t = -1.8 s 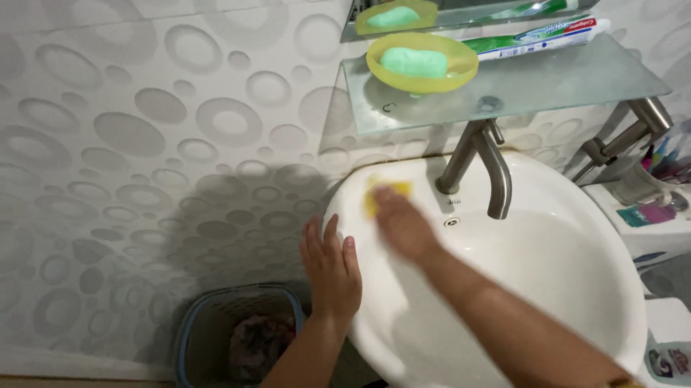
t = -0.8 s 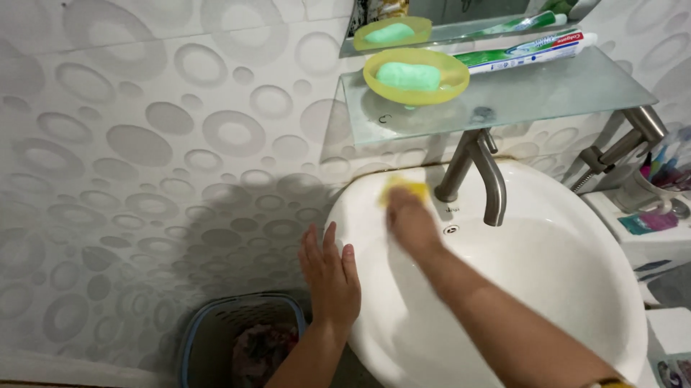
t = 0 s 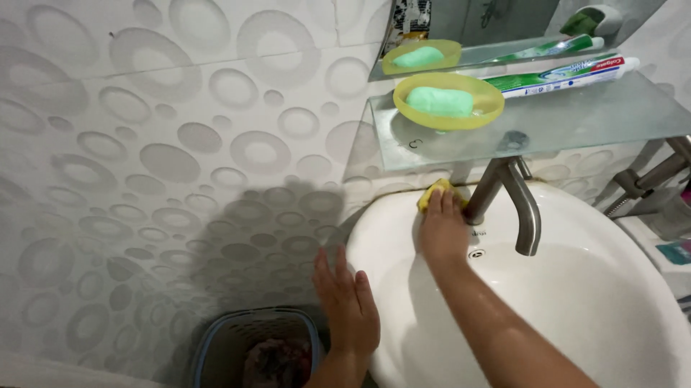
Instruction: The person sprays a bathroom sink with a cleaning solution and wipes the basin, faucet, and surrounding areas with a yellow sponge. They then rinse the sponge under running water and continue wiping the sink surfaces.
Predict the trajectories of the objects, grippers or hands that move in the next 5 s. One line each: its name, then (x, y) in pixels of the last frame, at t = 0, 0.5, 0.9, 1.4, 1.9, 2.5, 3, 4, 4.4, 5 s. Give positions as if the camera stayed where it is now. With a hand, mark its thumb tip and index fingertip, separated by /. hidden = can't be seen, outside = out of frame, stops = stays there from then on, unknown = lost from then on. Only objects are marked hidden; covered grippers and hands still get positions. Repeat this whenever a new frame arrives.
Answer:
yellow sponge: (441, 197) (431, 215) (465, 240) (543, 223) (531, 215) (500, 198) (494, 197) (520, 243) outside (579, 288)
left hand: (360, 274)/(340, 247) (366, 273)/(350, 246) (367, 273)/(353, 245) (368, 275)/(354, 246) (363, 277)/(350, 255) (370, 268)/(359, 242) (370, 270)/(359, 243) (372, 267)/(360, 240) stops
right hand: (427, 212)/(430, 190) (412, 230)/(423, 218) (462, 258)/(454, 231) (503, 233)/(506, 207) (512, 227)/(514, 207) (499, 221)/(488, 213) (492, 224)/(485, 216) (545, 288)/(501, 265) outside (564, 350)/(563, 307)

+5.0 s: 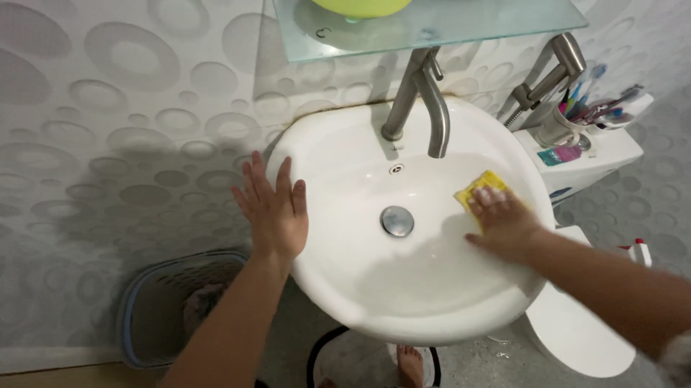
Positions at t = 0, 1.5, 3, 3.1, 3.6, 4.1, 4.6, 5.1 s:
yellow sponge: (483, 194) (478, 221) (499, 219) (480, 196) (491, 214) (328, 214) (356, 264) (421, 275)
left hand: (304, 184)/(288, 160) (309, 185)/(293, 162) (312, 184)/(294, 158) (313, 183)/(293, 156) (324, 198)/(304, 172) (333, 213)/(322, 181) (330, 207)/(316, 177) (326, 205)/(313, 175)
right hand: (467, 244)/(469, 211) (481, 222)/(489, 224) (491, 217)/(497, 213) (493, 211)/(498, 210) (496, 221)/(502, 227) (320, 218)/(315, 223) (350, 252)/(358, 251) (398, 258)/(402, 262)

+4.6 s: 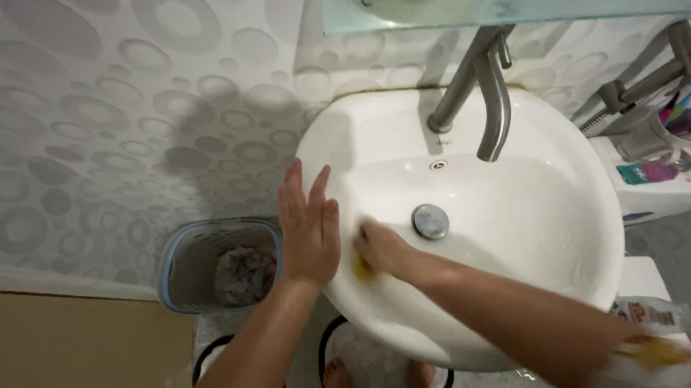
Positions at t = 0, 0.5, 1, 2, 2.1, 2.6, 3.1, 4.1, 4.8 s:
yellow sponge: (364, 264) (433, 289) (417, 177) (364, 178) (350, 192) (490, 182) (398, 181) (494, 180) (374, 229)
right hand: (359, 251)/(368, 252) (412, 266)/(415, 272) (435, 179)/(423, 175) (377, 170)/(372, 171) (348, 189)/(340, 194) (493, 184)/(471, 178) (439, 181)/(423, 178) (399, 187)/(388, 185) (371, 225)/(376, 232)

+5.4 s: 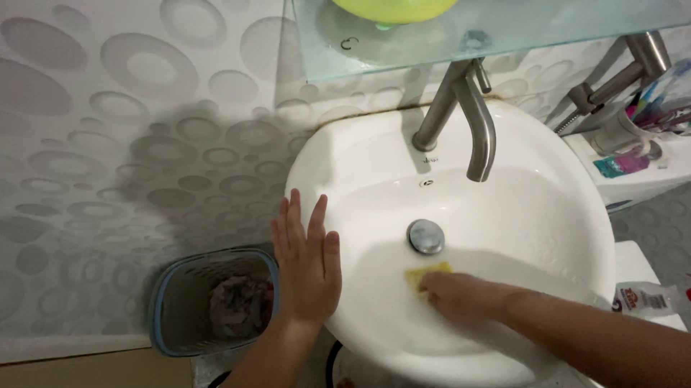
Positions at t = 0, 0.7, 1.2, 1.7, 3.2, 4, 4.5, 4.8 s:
yellow sponge: (428, 278) (441, 214) (413, 277) (413, 280) (410, 209) (369, 283) (376, 307) (360, 286)
right hand: (458, 275)/(450, 268) (444, 224)/(442, 219) (408, 281)/(413, 281) (384, 247)/(389, 255) (416, 222)/(404, 213) (364, 272)/(361, 269) (361, 296)/(358, 293) (354, 265)/(346, 263)

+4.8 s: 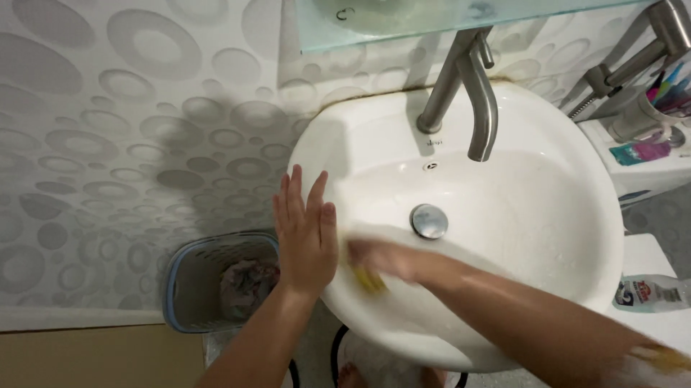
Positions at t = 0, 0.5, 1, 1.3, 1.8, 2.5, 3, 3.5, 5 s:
yellow sponge: (364, 271) (416, 301) (422, 285) (501, 211) (426, 290) (467, 304) (524, 266) (506, 215) (481, 164)
right hand: (358, 249)/(350, 248) (391, 291)/(393, 296) (446, 291)/(447, 284) (468, 262)/(462, 258) (433, 313)/(433, 321) (471, 317)/(461, 316) (512, 295)/(503, 293) (508, 239)/(486, 216) (469, 162)/(481, 161)

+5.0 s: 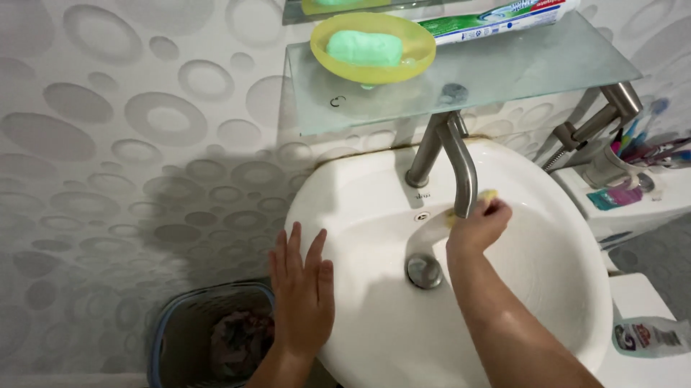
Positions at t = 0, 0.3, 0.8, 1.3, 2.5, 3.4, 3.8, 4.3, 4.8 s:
yellow sponge: (478, 204) (363, 213) (430, 191) hidden (431, 196) (333, 218) (350, 211) (343, 253) (481, 203)
right hand: (467, 202)/(478, 201) (370, 219)/(368, 214) (445, 199)/(444, 193) (433, 180)/(438, 178) (403, 196)/(398, 193) (336, 227)/(334, 224) (330, 231)/(330, 230) (344, 263)/(344, 260) (499, 215)/(494, 203)

